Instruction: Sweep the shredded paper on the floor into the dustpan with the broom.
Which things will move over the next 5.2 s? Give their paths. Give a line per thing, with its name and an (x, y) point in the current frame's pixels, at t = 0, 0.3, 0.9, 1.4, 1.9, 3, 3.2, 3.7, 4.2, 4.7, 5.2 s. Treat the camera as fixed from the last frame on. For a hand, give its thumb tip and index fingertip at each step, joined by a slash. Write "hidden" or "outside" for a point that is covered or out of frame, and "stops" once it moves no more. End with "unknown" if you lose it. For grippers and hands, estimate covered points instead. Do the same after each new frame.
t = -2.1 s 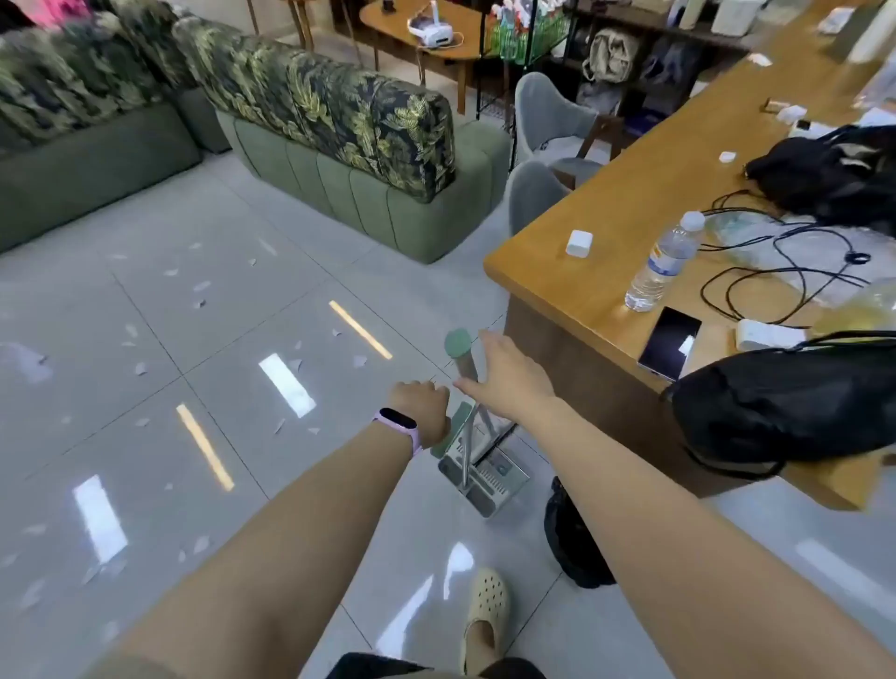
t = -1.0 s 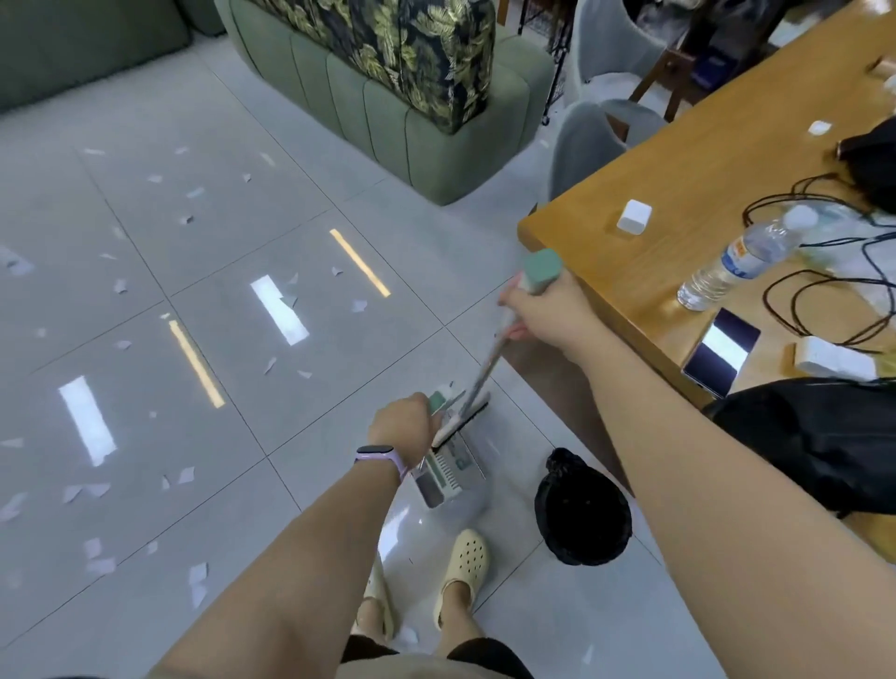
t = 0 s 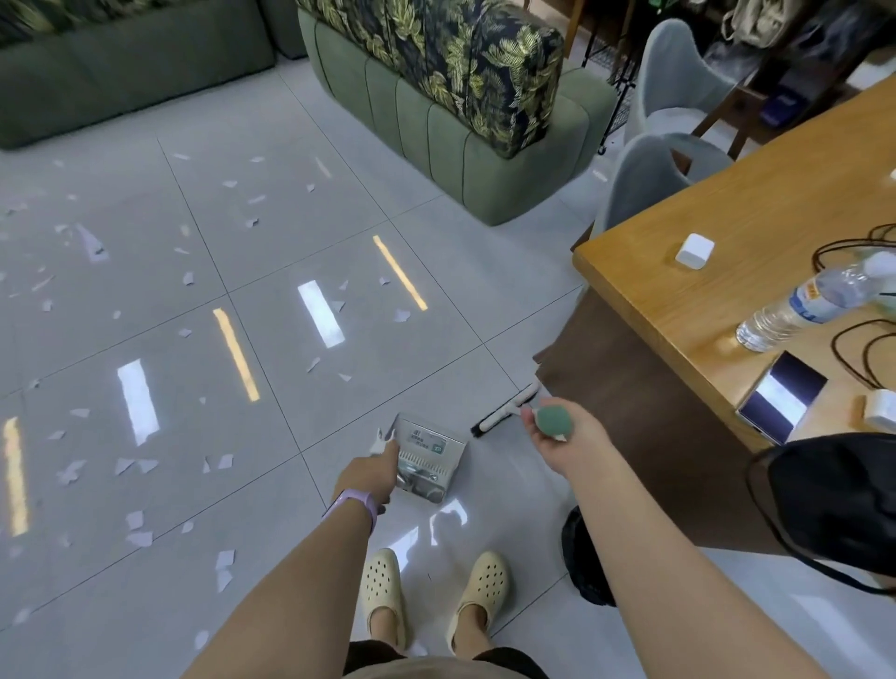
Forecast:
broom with green-tipped handle: (518, 409) (532, 419) (469, 353) (428, 283) (367, 300) (408, 183) (389, 198) (199, 276) (208, 216) (266, 143) (165, 204)
long-handled dustpan: (424, 458) (426, 459) (416, 435) (334, 359) (315, 358) (323, 254) (306, 251) (251, 262) (189, 255) (184, 220) (186, 223)
left hand: (394, 437)/(393, 478) (382, 462)/(385, 482) (306, 432)/(322, 456) (300, 362)/(310, 388) (283, 390)/(291, 411) (294, 276)/(319, 290) (282, 272)/(301, 285) (226, 284)/(240, 297) (208, 252)/(226, 276) (184, 234)/(214, 251) (186, 239)/(213, 243)
right hand: (532, 400)/(537, 403) (540, 435)/(546, 431) (488, 407)/(494, 401) (429, 300)/(430, 301) (375, 331)/(369, 331) (423, 197)/(425, 200) (403, 206)/(400, 200) (255, 245)/(249, 234) (235, 190)/(236, 184) (264, 158)/(262, 156) (187, 178)/(179, 170)

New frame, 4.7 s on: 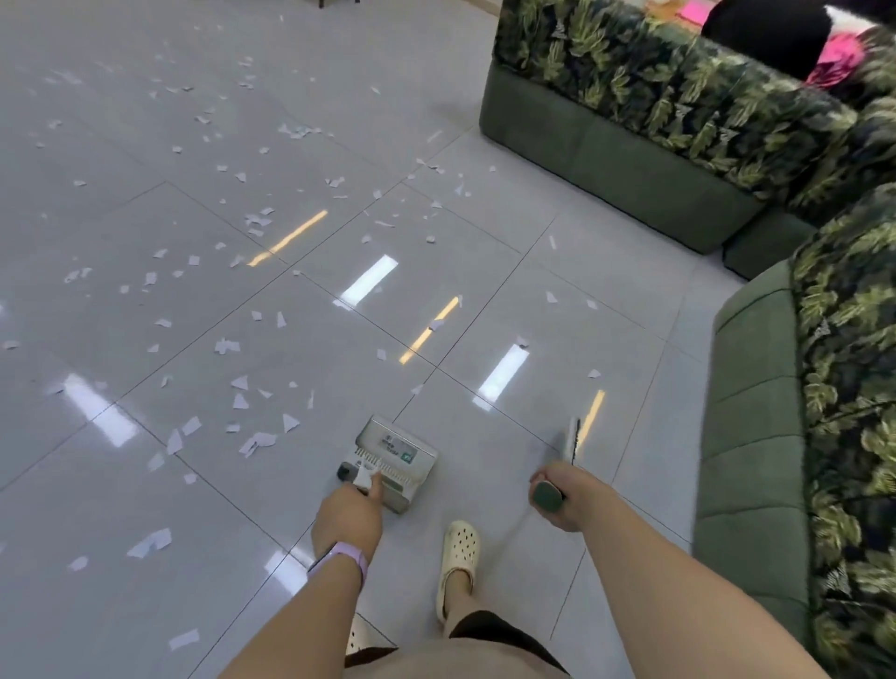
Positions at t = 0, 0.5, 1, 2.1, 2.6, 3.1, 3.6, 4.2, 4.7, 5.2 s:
broom with green-tipped handle: (567, 451) (439, 366) (523, 311) (658, 335) (606, 289) (544, 216) (667, 208) (688, 222) (596, 170) (553, 127)
long-handled dustpan: (391, 462) (400, 443) (463, 383) (516, 304) (509, 297) (545, 286) (583, 257) (601, 210) (571, 191) (537, 169)
left hand: (374, 470)/(369, 516) (370, 474)/(375, 516) (445, 392)/(436, 428) (495, 302)/(484, 320) (488, 296)/(479, 309) (519, 295)/(512, 313) (567, 254)/(567, 273) (585, 212)/(581, 229) (552, 194)/(552, 206) (539, 183)/(544, 197)
right hand: (534, 493)/(536, 486) (460, 406)/(464, 395) (543, 357)/(546, 350) (647, 361)/(647, 361) (604, 317)/(603, 315) (580, 246)/(575, 250) (682, 243)/(683, 241) (697, 248)/(697, 244) (623, 199)/(622, 195) (594, 158)/(599, 151)

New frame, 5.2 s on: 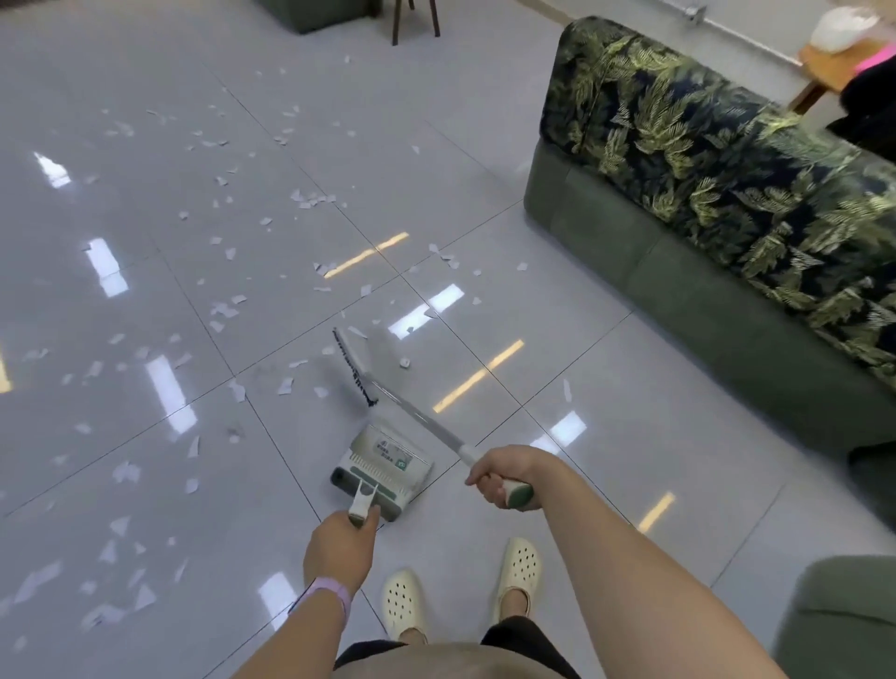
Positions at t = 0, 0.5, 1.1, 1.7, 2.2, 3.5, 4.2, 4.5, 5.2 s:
broom with green-tipped handle: (416, 413) (650, 375) (655, 383) (356, 326) (376, 266) (435, 211) (500, 140) (564, 153) (439, 156)
long-handled dustpan: (385, 469) (476, 424) (525, 404) (381, 392) (316, 368) (423, 280) (445, 263) (454, 224) (400, 198)
left hand: (372, 505)/(366, 542) (445, 436)/(454, 472) (483, 426)/(484, 468) (350, 417)/(352, 452) (314, 386)/(322, 412) (401, 301)/(407, 318) (410, 261)/(411, 262) (423, 230)/(416, 230) (377, 213)/(367, 216)
right hand: (476, 490)/(486, 479) (633, 414)/(633, 413) (649, 437)/(646, 435) (405, 366)/(416, 353) (408, 304)/(412, 302) (454, 243)/(456, 231) (510, 157)/(512, 166) (561, 180)/(561, 180) (461, 185)/(460, 182)

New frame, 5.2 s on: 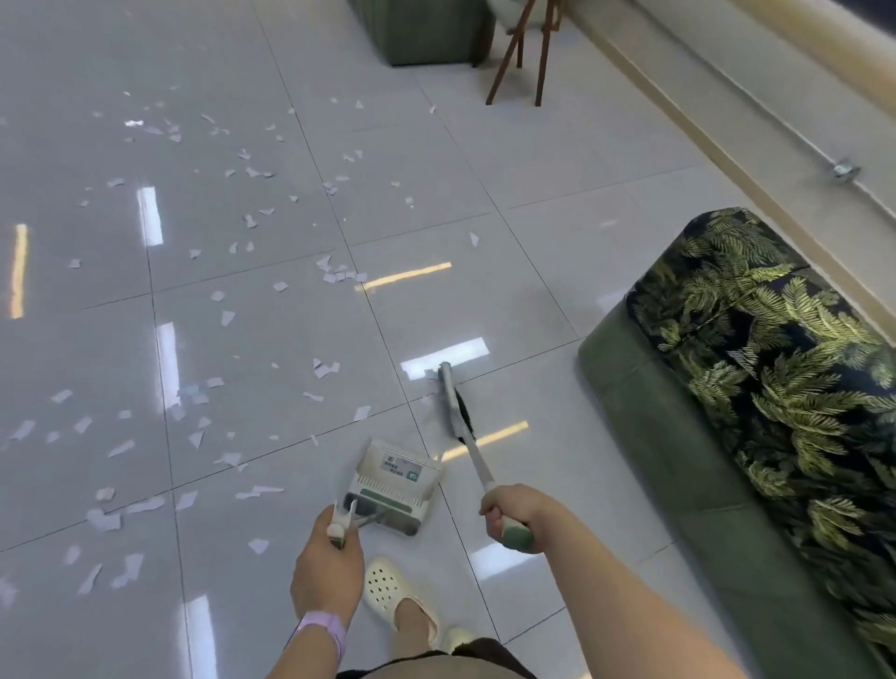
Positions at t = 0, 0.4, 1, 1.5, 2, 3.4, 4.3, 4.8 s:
broom with green-tipped handle: (470, 442) (384, 397) (404, 372) (300, 370) (190, 475) (257, 422) (258, 272) (192, 256)
long-handled dustpan: (395, 486) (346, 466) (344, 465) (299, 442) (217, 572) (168, 564) (245, 394) (215, 391)
shredded white paper scraps: (203, 392) (203, 392) (203, 392) (203, 392) (203, 392) (203, 392) (214, 305) (209, 343)
left hand: (348, 524)/(336, 505) (301, 499)/(291, 491) (309, 494)/(317, 510) (284, 503)/(301, 508) (234, 645)/(255, 636) (169, 619)/(192, 611) (239, 468)/(254, 462) (204, 467)/(222, 462)
right hand: (489, 516)/(489, 508) (434, 469)/(439, 460) (419, 410)/(414, 410) (358, 393)/(362, 382) (277, 457)/(281, 454) (324, 359)/(327, 357) (317, 289)/(314, 287) (244, 279)/(245, 278)

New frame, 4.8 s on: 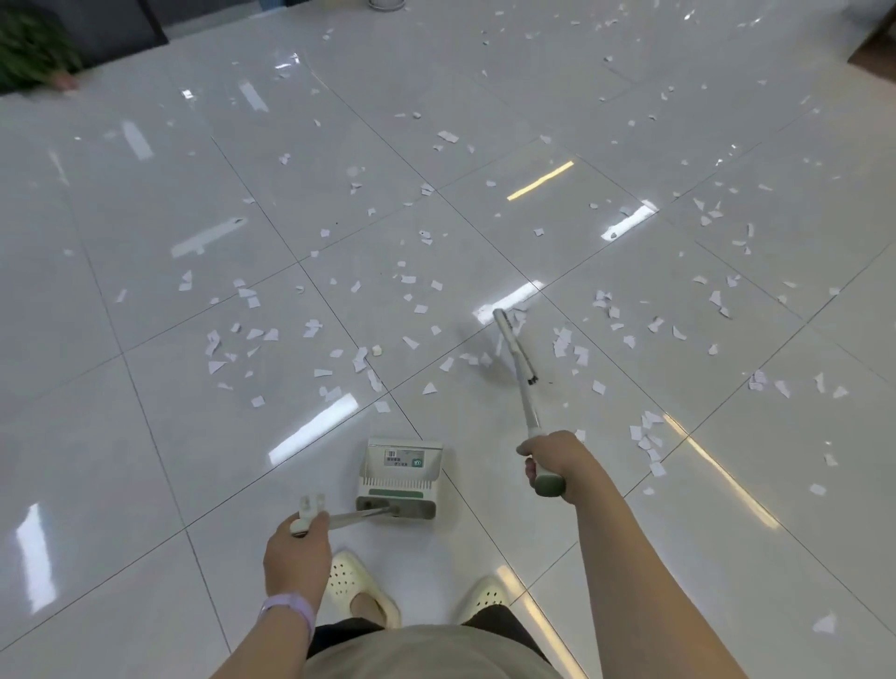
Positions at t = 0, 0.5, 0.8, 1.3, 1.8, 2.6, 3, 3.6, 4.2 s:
broom with green-tipped handle: (525, 395) (239, 413) (151, 449) (285, 382) (505, 286) (227, 318) (157, 346) (284, 262) (342, 169)
long-handled dustpan: (400, 479) (229, 473) (141, 522) (155, 514) (293, 393) (239, 367) (116, 412) (156, 353) (231, 273)
shredded white paper scraps: (532, 353) (532, 353) (532, 353) (532, 353) (497, 232) (254, 172) stops
left hand: (322, 515)/(329, 530) (169, 500)/(173, 508) (87, 569)/(98, 578) (112, 565)/(119, 568) (236, 448)/(247, 459) (173, 418)/(194, 437) (69, 466)/(80, 465) (120, 398)/(129, 402) (175, 308)/(187, 318)
right hand: (524, 455)/(527, 453) (267, 441)/(270, 454) (182, 478)/(190, 480) (316, 390)/(325, 387) (471, 331)/(472, 330) (253, 335)/(258, 352) (184, 361)/(196, 359) (303, 271)/(311, 267) (328, 194)/(335, 197)

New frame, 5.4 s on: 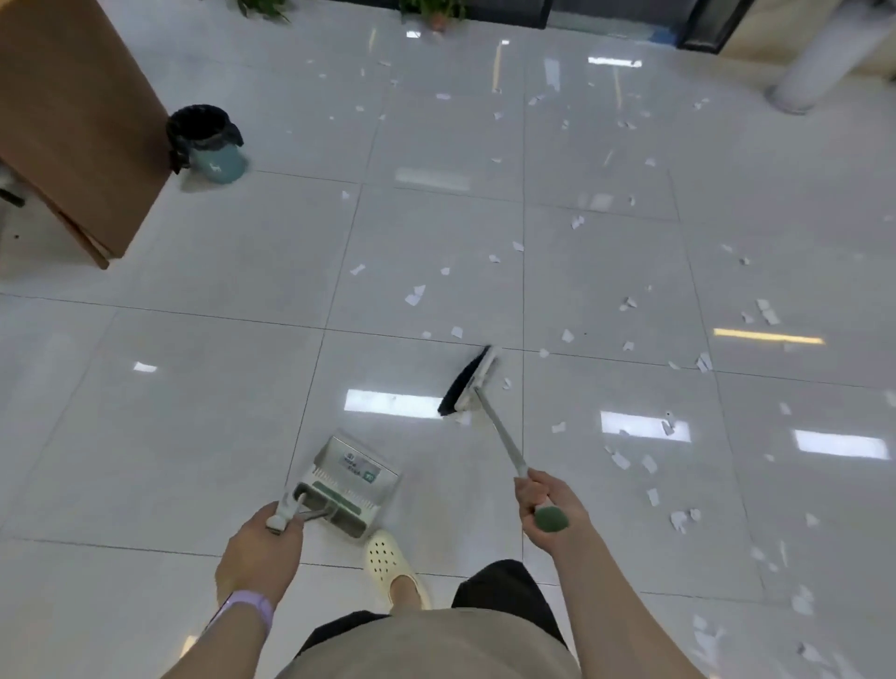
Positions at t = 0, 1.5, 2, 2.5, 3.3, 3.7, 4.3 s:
broom with green-tipped handle: (500, 428) (657, 445) (708, 467) (549, 502) (876, 514) (644, 321) (393, 252)
long-handled dustpan: (347, 484) (481, 408) (549, 421) (444, 503) (527, 397) (523, 344) (329, 321)
shredded white paper scraps: (742, 588) (742, 588) (742, 588) (742, 588) outside outside outside
left hand: (294, 510)/(302, 526) (470, 431)/(461, 432) (476, 430)/(475, 458) (395, 490)/(391, 514) (482, 384)/(466, 410) (445, 343)/(442, 379) (291, 342)/(297, 356)
right hand: (526, 473)/(528, 478) (697, 496)/(689, 503) (680, 526)/(678, 534) (579, 557)/(572, 555) (780, 507)/(790, 511) (630, 367)/(630, 364) (409, 290)/(415, 289)

